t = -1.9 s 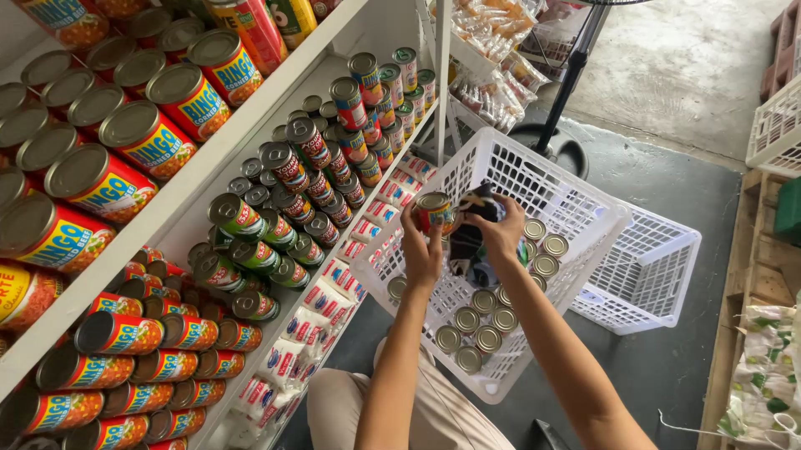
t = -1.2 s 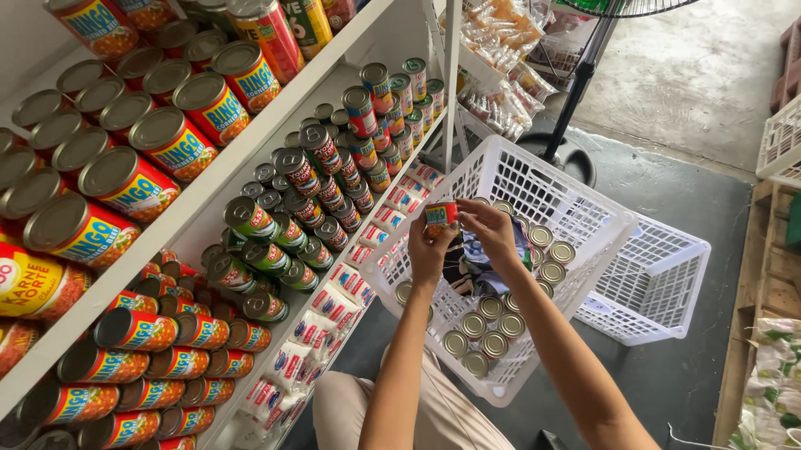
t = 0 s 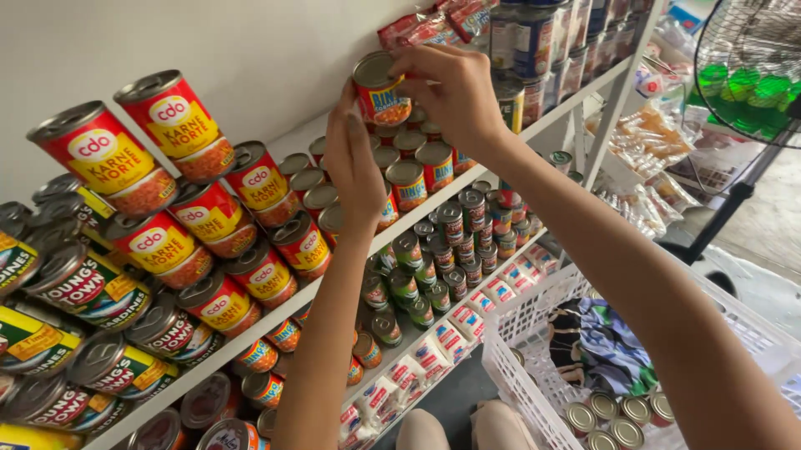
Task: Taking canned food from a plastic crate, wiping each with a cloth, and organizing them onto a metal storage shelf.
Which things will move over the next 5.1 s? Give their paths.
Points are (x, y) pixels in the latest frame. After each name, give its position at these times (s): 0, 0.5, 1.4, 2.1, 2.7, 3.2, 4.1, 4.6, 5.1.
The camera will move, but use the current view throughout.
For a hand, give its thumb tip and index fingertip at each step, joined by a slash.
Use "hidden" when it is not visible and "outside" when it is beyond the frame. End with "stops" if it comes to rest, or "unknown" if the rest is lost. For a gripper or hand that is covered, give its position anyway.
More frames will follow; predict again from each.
small red Bingo can: (382, 90) (347, 96) (345, 117) (343, 116) (347, 115) (350, 115) hidden hidden hidden
small red Bingo can: (529, 352) (529, 352) (529, 352) (529, 352) (529, 352) (529, 352) (501, 352) (584, 289) (596, 285)
blue, green and black patterned cloth: (603, 346) (603, 346) (603, 346) (603, 346) (603, 346) (603, 346) (599, 318) (633, 281) (610, 281)
left hand: (353, 117)/(351, 79) (301, 103)/(326, 99) (293, 113)/(328, 128) (290, 115)/(330, 128) (325, 88)/(340, 86) (582, 250)/(578, 248) (520, 348)/(500, 335) (591, 295)/(567, 270) (602, 303)/(593, 281)
right hand: (403, 84)/(398, 64) (363, 93)/(355, 73) (357, 114)/(353, 103) (358, 110)/(352, 98) (471, 69)/(454, 64) (586, 285)/(579, 280) (587, 337)/(568, 313) (660, 269)/(648, 258) (616, 293)/(604, 252)

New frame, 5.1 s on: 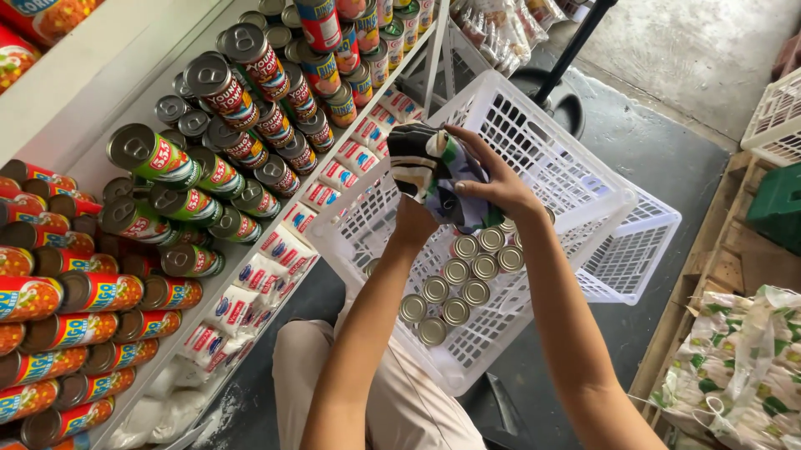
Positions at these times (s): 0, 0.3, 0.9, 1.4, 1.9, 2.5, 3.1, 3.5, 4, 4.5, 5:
small red Bingo can: (439, 177) (446, 173) (462, 165) (460, 178) (485, 171) (477, 178) (481, 170) (478, 170) (474, 170) (470, 169) (462, 164)
blue, green and black patterned cloth: (443, 177) (451, 186) (485, 171) (487, 171) (506, 176) (495, 178) (492, 172) (478, 162) (478, 170) (494, 175) (492, 235)
left hand: (452, 194)/(442, 170) (451, 199)/(446, 174) (445, 182)/(430, 144) (472, 197)/(453, 152) (479, 199)/(460, 149) (474, 204)/(459, 159) (471, 188)/(459, 144) (459, 196)/(448, 150) (454, 196)/(453, 158) (454, 190)/(456, 152) (459, 176)/(444, 153)
right hand: (455, 188)/(446, 133) (458, 199)/(451, 155) (491, 147)/(470, 151) (486, 153)/(469, 160) (476, 183)/(481, 150) (490, 153)/(474, 154) (498, 148)/(477, 153) (477, 161)/(472, 148) (476, 160)/(471, 154) (489, 170)/(507, 148) (502, 149)/(495, 133)

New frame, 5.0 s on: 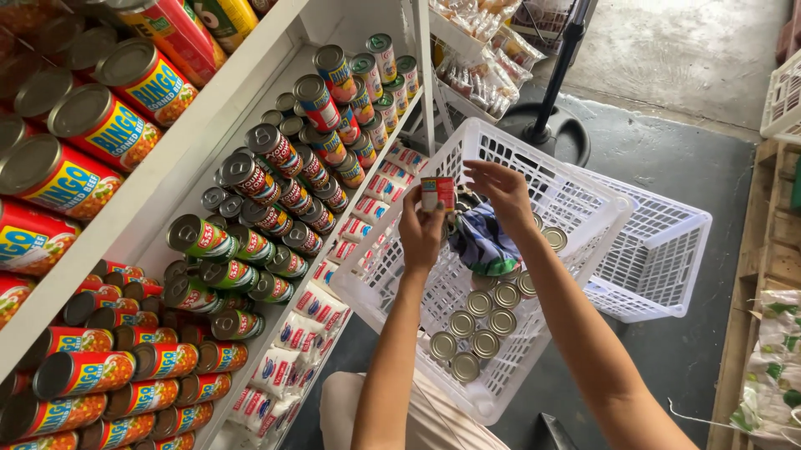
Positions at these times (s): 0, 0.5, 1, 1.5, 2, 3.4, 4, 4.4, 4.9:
small red Bingo can: (437, 194) (434, 201) (447, 206) (357, 189) outside outside outside outside outside
left hand: (442, 204)/(426, 186) (404, 202)/(437, 195) (432, 206)/(453, 207) (362, 204)/(376, 198) outside (65, 174)/outside (59, 175)/outside (61, 175)/outside (34, 150)/outside
right hand: (477, 172)/(469, 160) (460, 196)/(453, 183) (463, 195)/(457, 187) (382, 182)/(371, 169) outside outside outside outside outside

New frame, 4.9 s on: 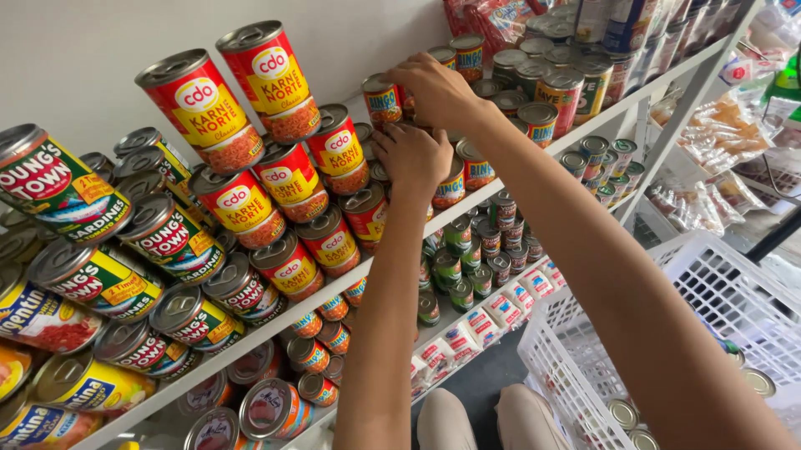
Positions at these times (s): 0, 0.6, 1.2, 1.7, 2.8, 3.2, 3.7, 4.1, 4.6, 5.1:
small red Bingo can: (577, 375) (577, 375) (552, 363) (538, 357) (618, 301) (634, 313) (651, 314) (666, 315) (661, 314) (638, 307)
blue, green and black patterned cloth: (731, 352) (731, 352) (666, 331) (665, 323) (640, 319) (620, 323) (644, 308) (677, 322) (674, 332) (640, 315)
left hand: (438, 127)/(392, 123) (616, 157)/(598, 115) (578, 341)/(573, 337) (575, 368)/(568, 350) (625, 302)/(606, 284) (619, 297)/(612, 283) (715, 352)/(686, 297) (689, 333)/(634, 281) (685, 329)/(644, 285) (637, 310)/(626, 284)
right hand: (418, 103)/(389, 79) (630, 119)/(601, 98) (654, 325)/(639, 308) (632, 327)/(632, 311) (637, 292)/(627, 281) (629, 301)/(611, 298) (667, 311)/(644, 289) (669, 291)/(639, 275) (669, 295)/(639, 284) (644, 303)/(643, 282)

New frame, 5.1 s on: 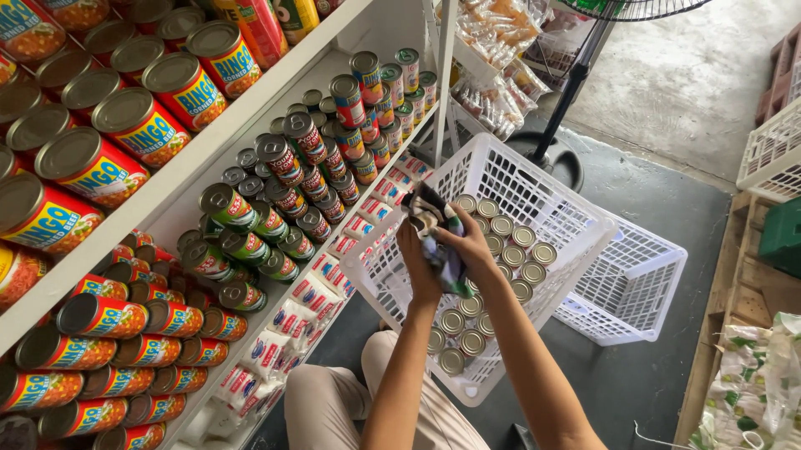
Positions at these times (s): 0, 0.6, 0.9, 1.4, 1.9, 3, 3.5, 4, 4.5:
small red Bingo can: (430, 235) (410, 234) (412, 232) (415, 230) (393, 232) outside outside outside outside
blue, green and black patterned cloth: (439, 240) (442, 243) (443, 242) (491, 259) (490, 269) stops
left hand: (435, 237)/(418, 215) (423, 239)/(405, 215) (436, 240)/(420, 216) (431, 223)/(410, 218) (375, 236)/(374, 206) (137, 136)/(56, 129) (151, 132)/(60, 129) stops
right hand: (447, 226)/(447, 205) (435, 230)/(438, 211) (435, 227)/(441, 215) (472, 214)/(488, 193) (404, 247)/(402, 212) outside outside (0, 96)/outside (4, 85)/outside

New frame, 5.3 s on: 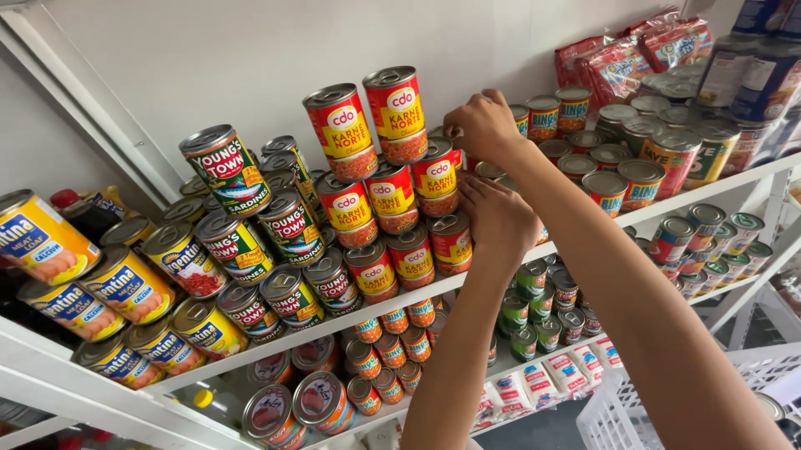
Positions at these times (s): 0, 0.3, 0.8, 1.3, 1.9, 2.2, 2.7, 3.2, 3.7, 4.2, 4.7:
small red Bingo can: hidden hidden hidden hidden hidden (703, 408) (703, 408) (678, 408) (664, 408) (685, 411) (724, 416)
blue, green and black patterned cloth: outside outside outside outside outside outside outside outside outside (740, 408) (726, 397)
left hand: (521, 197)/(474, 173) (525, 199)/(477, 176) (521, 200)/(476, 178) (522, 201)/(475, 177) (519, 189)/(473, 171) (533, 182)/(507, 159) (728, 351)/(728, 337) (665, 415)/(681, 383) (664, 420)/(653, 403) (692, 376)/(679, 362) (745, 422)/(702, 380)
right hand: (456, 141)/(448, 133) (447, 137)/(443, 127) (448, 140)/(441, 128) (451, 145)/(448, 140) (474, 146)/(467, 123) (585, 180)/(584, 149) (732, 373)/(726, 357) outside/(712, 425) (745, 434)/(739, 418) (740, 393)/(743, 357) (738, 402)/(713, 390)

